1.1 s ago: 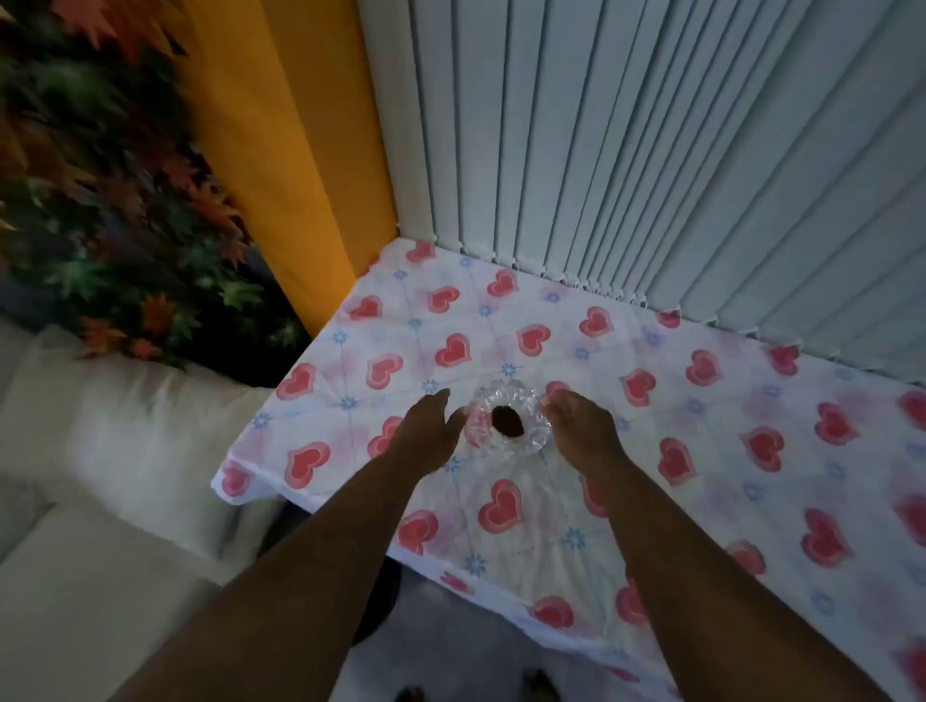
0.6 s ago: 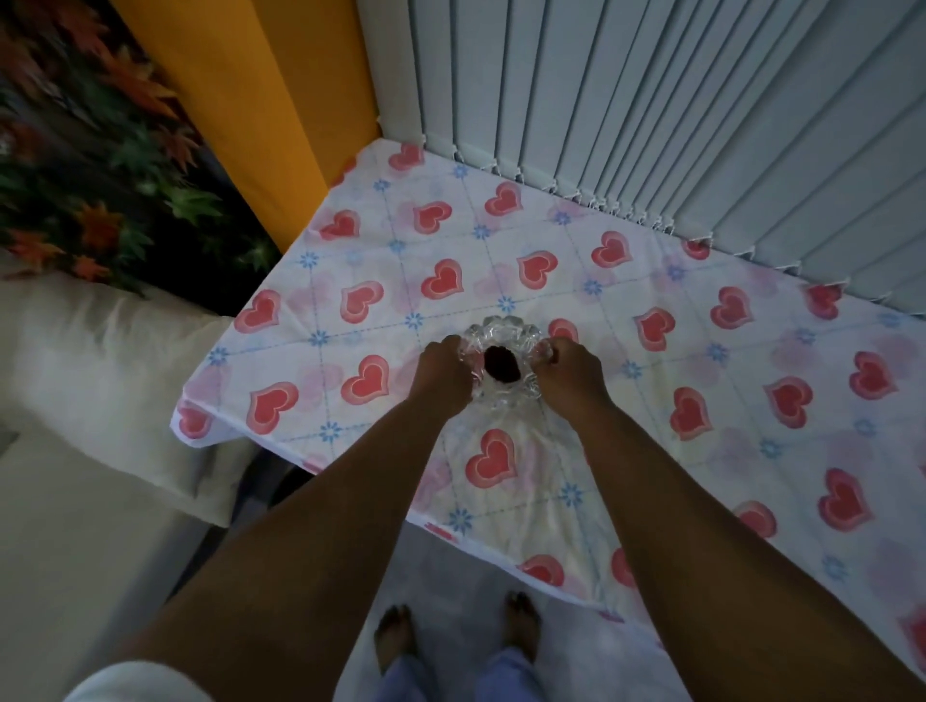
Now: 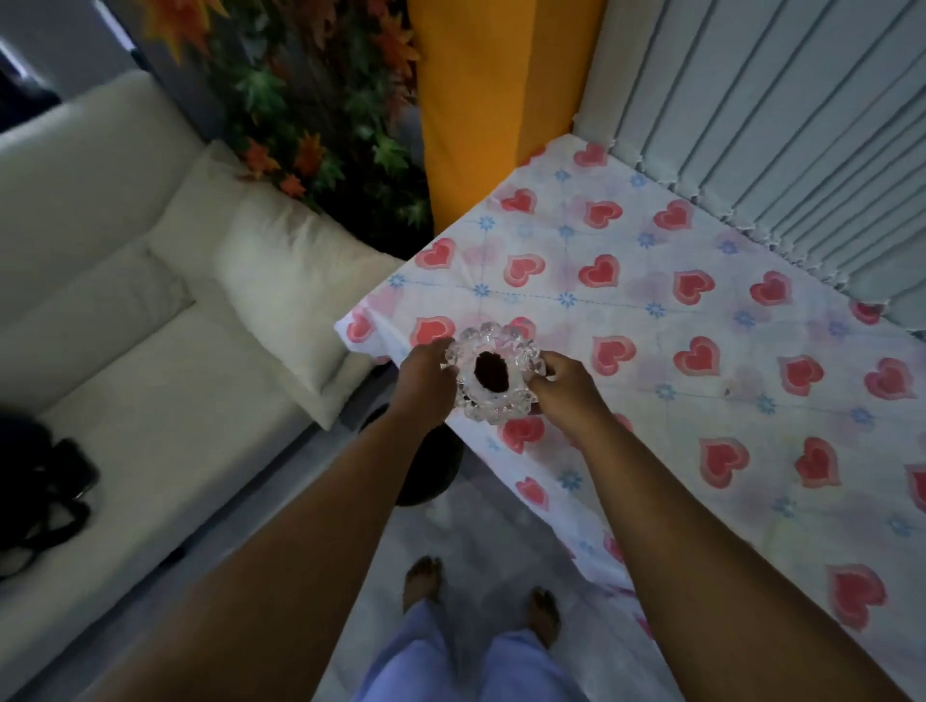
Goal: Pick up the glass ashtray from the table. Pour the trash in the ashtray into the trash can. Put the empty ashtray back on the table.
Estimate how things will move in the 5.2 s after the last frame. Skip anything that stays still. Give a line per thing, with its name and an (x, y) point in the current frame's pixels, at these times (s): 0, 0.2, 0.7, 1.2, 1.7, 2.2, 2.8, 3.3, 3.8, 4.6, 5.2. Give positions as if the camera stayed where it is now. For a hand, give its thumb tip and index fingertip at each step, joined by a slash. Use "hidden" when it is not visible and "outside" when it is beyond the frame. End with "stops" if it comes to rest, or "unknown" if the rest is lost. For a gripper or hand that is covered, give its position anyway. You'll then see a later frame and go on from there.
clear glass ashtray: (493, 372) (402, 405) (373, 455) (399, 454) (392, 466) (394, 469) (399, 473) (412, 449) (400, 456) (391, 427) (686, 370)
dark brown clump of trash: (492, 372) (401, 405) (371, 454) (396, 452) hidden hidden hidden hidden hidden hidden hidden
left hand: (446, 369)/(454, 348) (354, 408)/(365, 380) (338, 452)/(345, 436) (371, 458)/(373, 446) (363, 482)/(365, 477) (363, 483)/(367, 477) (365, 483)/(369, 476) (366, 474)/(351, 473) (367, 444)/(383, 444) (350, 406)/(378, 396) (679, 322)/(661, 332)
right hand: (527, 370)/(528, 354) (421, 400)/(430, 397) (392, 461)/(392, 448) (410, 461)/(403, 448) (403, 455)/(392, 450) (402, 454)/(395, 454) (409, 459)/(398, 455) (429, 450)/(430, 433) (419, 449)/(418, 438) (420, 422)/(425, 394) (744, 362)/(723, 360)

